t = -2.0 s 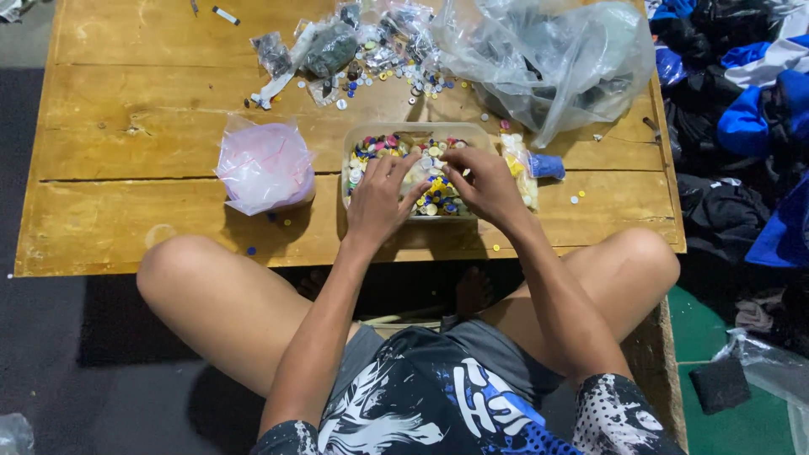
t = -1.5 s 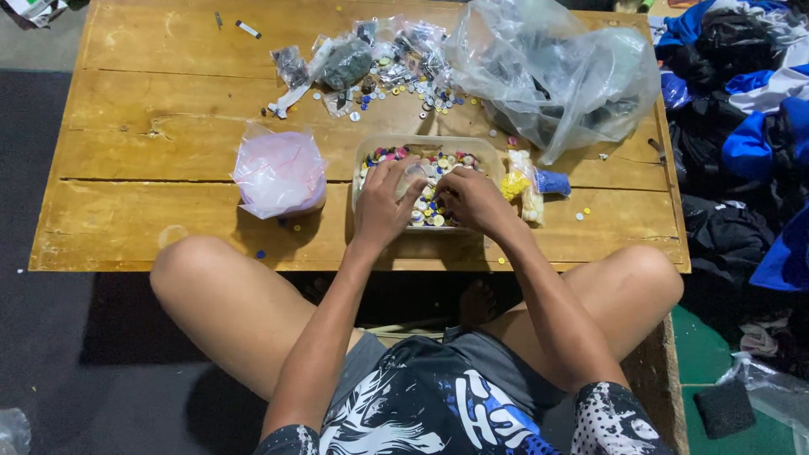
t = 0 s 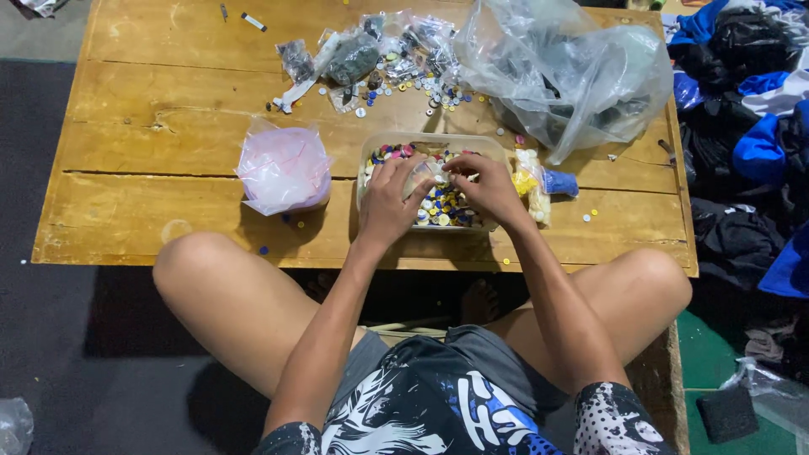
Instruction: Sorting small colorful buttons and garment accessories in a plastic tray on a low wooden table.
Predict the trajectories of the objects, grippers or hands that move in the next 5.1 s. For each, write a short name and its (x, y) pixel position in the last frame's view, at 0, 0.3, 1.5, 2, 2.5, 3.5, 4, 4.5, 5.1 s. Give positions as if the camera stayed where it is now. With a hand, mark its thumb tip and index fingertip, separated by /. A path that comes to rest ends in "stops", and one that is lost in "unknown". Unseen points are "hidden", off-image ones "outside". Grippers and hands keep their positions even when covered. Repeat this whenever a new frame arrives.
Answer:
small clear plastic bag of pale buttons: (421, 178) (421, 180) (421, 179) (423, 176) (422, 181) (418, 179) (420, 178) (406, 169) (407, 170)
left hand: (434, 182)/(425, 157) (437, 190)/(428, 163) (436, 182)/(426, 159) (436, 182)/(426, 158) (438, 186)/(429, 160) (435, 180)/(424, 157) (436, 180)/(425, 161) (421, 168)/(409, 147) (428, 172)/(407, 147)
right hand: (451, 178)/(444, 164) (454, 171)/(448, 157) (450, 164)/(448, 157) (445, 176)/(444, 169) (450, 160)/(442, 153) (432, 197)/(436, 183) (447, 156)/(444, 146) (462, 193)/(462, 182) (460, 182)/(452, 171)

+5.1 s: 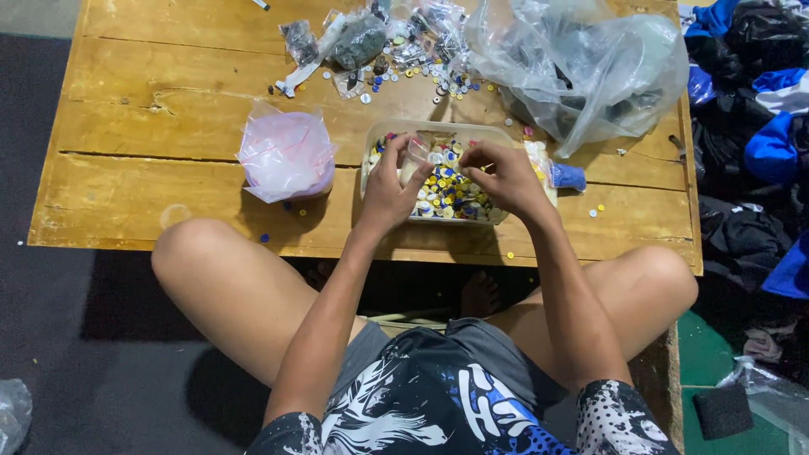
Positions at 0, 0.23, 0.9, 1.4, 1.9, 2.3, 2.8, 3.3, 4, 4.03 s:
small clear plastic bag of pale buttons: (413, 159) (425, 169) (424, 169) (423, 168) (424, 168) stops
left hand: (435, 163)/(414, 135) (447, 180)/(430, 148) (445, 176)/(431, 146) (445, 177)/(430, 147) (445, 177)/(431, 146) (445, 177)/(430, 146) (444, 176)/(430, 147) (443, 187)/(440, 154) (443, 180)/(436, 152) (444, 181)/(437, 151)
right hand: (467, 173)/(460, 161) (464, 163)/(463, 148) (467, 162)/(461, 151) (465, 162)/(457, 153) (472, 159)/(460, 151) (455, 170)/(451, 159) (457, 167)/(453, 160) (453, 163)/(450, 154) (454, 178)/(449, 175) (454, 178)/(449, 175)

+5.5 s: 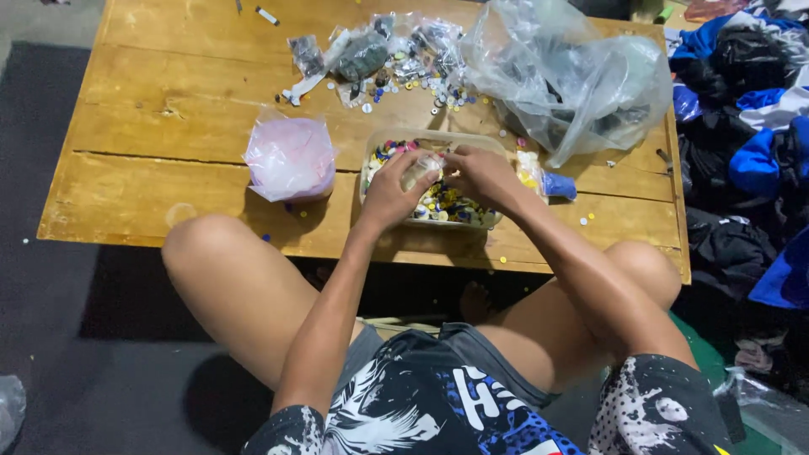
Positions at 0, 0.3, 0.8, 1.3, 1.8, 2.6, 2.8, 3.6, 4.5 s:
small clear plastic bag of pale buttons: (422, 171) (427, 173) (435, 177) (430, 169) (418, 164) (399, 157) (395, 157) (406, 160) (402, 160)
left hand: (439, 176)/(433, 153) (443, 182)/(438, 155) (447, 188)/(446, 157) (447, 171)/(437, 151) (434, 160)/(423, 140) (413, 151)/(405, 137) (410, 149)/(402, 135) (423, 160)/(413, 143) (421, 156)/(411, 140)
right hand: (446, 181)/(448, 171) (465, 160)/(461, 149) (462, 162)/(452, 152) (469, 146)/(461, 142) (426, 195)/(432, 167) (470, 168)/(457, 160) (457, 177)/(448, 171) (444, 148)/(437, 150) (427, 173)/(424, 161)

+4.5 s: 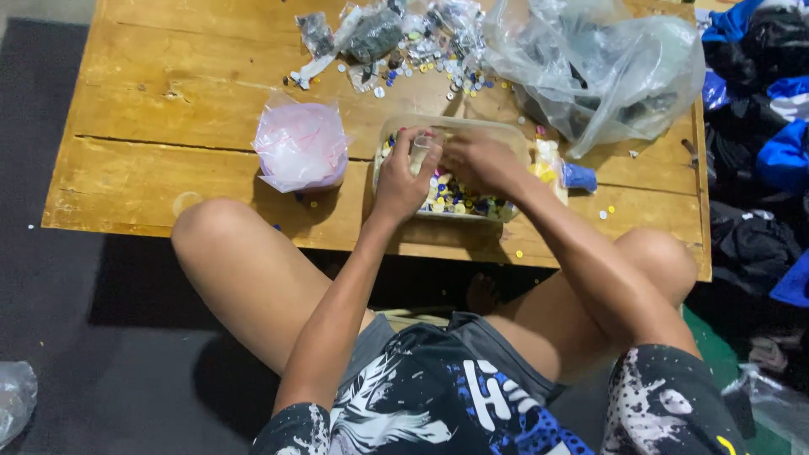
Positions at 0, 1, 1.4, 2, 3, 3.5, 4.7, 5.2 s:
small clear plastic bag of pale buttons: (421, 153) (449, 172) (452, 176) (451, 173) (448, 164) (450, 168) (443, 172) (445, 174)
left hand: (441, 149)/(431, 131) (458, 188)/(454, 158) (462, 192)/(459, 159) (462, 185)/(455, 158) (448, 186)/(448, 141) (455, 191)/(457, 157) (446, 185)/(454, 167) (450, 190)/(455, 172)
right hand: (444, 165)/(441, 152) (471, 168)/(470, 152) (475, 171)/(468, 157) (472, 165)/(468, 152) (477, 165)/(470, 155) (477, 164)/(475, 158) (471, 175)/(463, 170) (469, 177)/(460, 168)

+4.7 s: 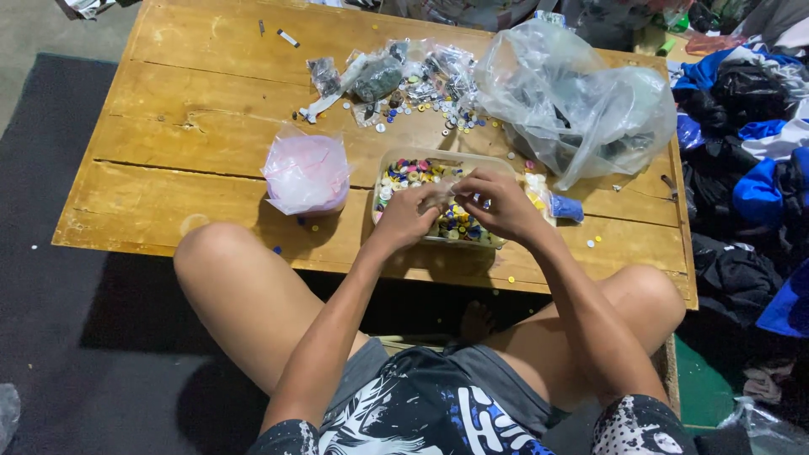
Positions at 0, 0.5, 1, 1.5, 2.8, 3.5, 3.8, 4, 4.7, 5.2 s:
small clear plastic bag of pale buttons: (437, 197) (439, 199) (440, 199) (437, 197) (427, 188) (404, 177) (416, 184) (434, 193) (382, 165) (391, 171)
left hand: (440, 210)/(448, 193) (444, 214)/(448, 198) (446, 209)/(446, 202) (451, 214)/(445, 174) (445, 198)/(432, 174) (421, 169)/(408, 160) (437, 181)/(426, 168) (451, 203)/(437, 181) (391, 155)/(392, 152) (405, 163)/(401, 157)
right hand: (463, 201)/(456, 195) (461, 202)/(453, 194) (463, 197)/(457, 193) (455, 199)/(445, 193) (467, 179)/(458, 160) (438, 202)/(431, 196) (464, 174)/(451, 163) (461, 174)/(455, 164) (415, 199)/(406, 172) (443, 193)/(434, 183)

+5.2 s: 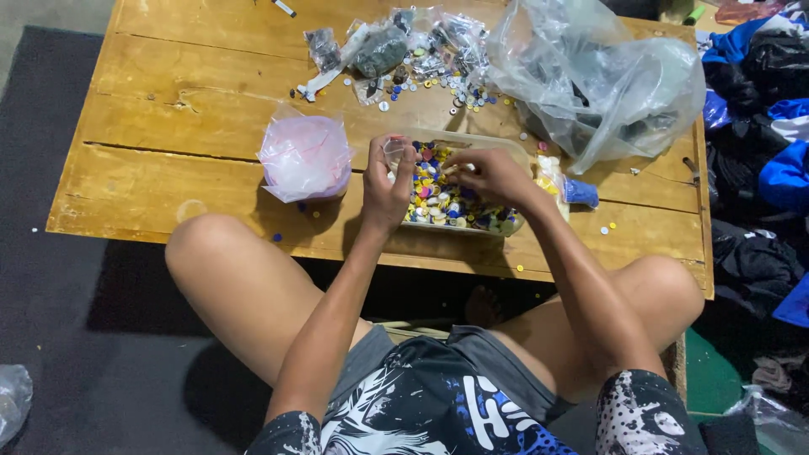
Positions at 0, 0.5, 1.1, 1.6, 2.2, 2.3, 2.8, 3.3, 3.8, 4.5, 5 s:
small clear plastic bag of pale buttons: (394, 157) (406, 163) (410, 168) (413, 166) (432, 175) (436, 177) (426, 166) (422, 166) (424, 169) (440, 179) (441, 179)
left hand: (410, 148)/(406, 141) (425, 154)/(415, 143) (432, 160)/(421, 149) (437, 161)/(424, 150) (454, 178)/(442, 160) (458, 183)/(445, 160) (443, 166)/(434, 155) (444, 166)/(432, 155) (445, 166)/(433, 154) (453, 202)/(444, 170) (450, 199)/(443, 171)
right hand: (450, 178)/(441, 167) (479, 162)/(458, 147) (469, 165)/(452, 156) (459, 176)/(457, 161) (470, 164)/(466, 147) (467, 163)/(470, 142) (467, 161)/(459, 149) (461, 169)/(455, 162) (475, 159)/(465, 156) (458, 172)/(451, 157) (465, 168)/(460, 155)

